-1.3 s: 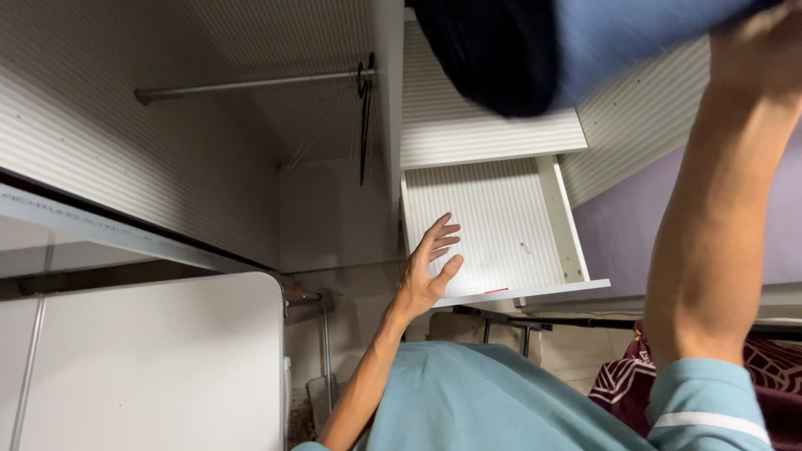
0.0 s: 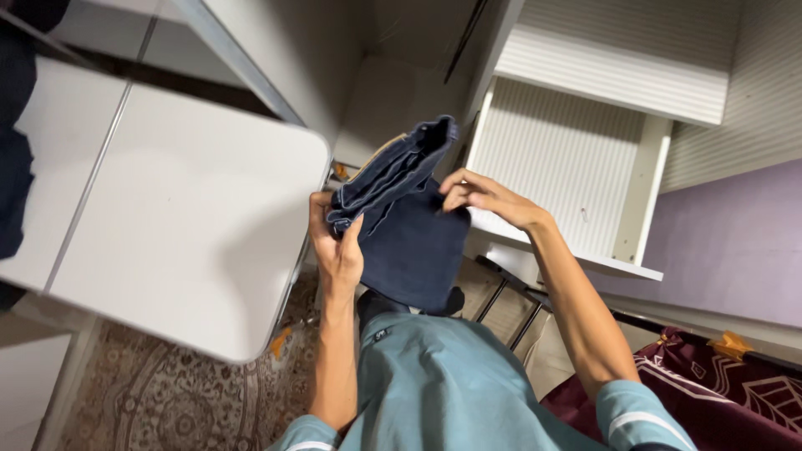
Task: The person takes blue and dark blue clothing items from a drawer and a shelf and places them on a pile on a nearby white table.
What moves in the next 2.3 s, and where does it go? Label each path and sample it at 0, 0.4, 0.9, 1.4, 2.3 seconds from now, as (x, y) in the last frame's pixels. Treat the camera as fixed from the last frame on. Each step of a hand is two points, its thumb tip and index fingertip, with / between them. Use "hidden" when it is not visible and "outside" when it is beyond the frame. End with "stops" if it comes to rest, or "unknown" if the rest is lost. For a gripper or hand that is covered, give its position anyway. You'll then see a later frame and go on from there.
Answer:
dark blue jeans: (401, 219) (334, 222) (234, 263) (136, 346) outside
left hand: (359, 209)/(346, 201) (318, 239)/(303, 241) (265, 291)/(256, 276) (138, 386)/(133, 360) outside
right hand: (470, 200)/(443, 192) (366, 270)/(371, 162) (265, 315)/(254, 240) (195, 356)/(199, 339) outside

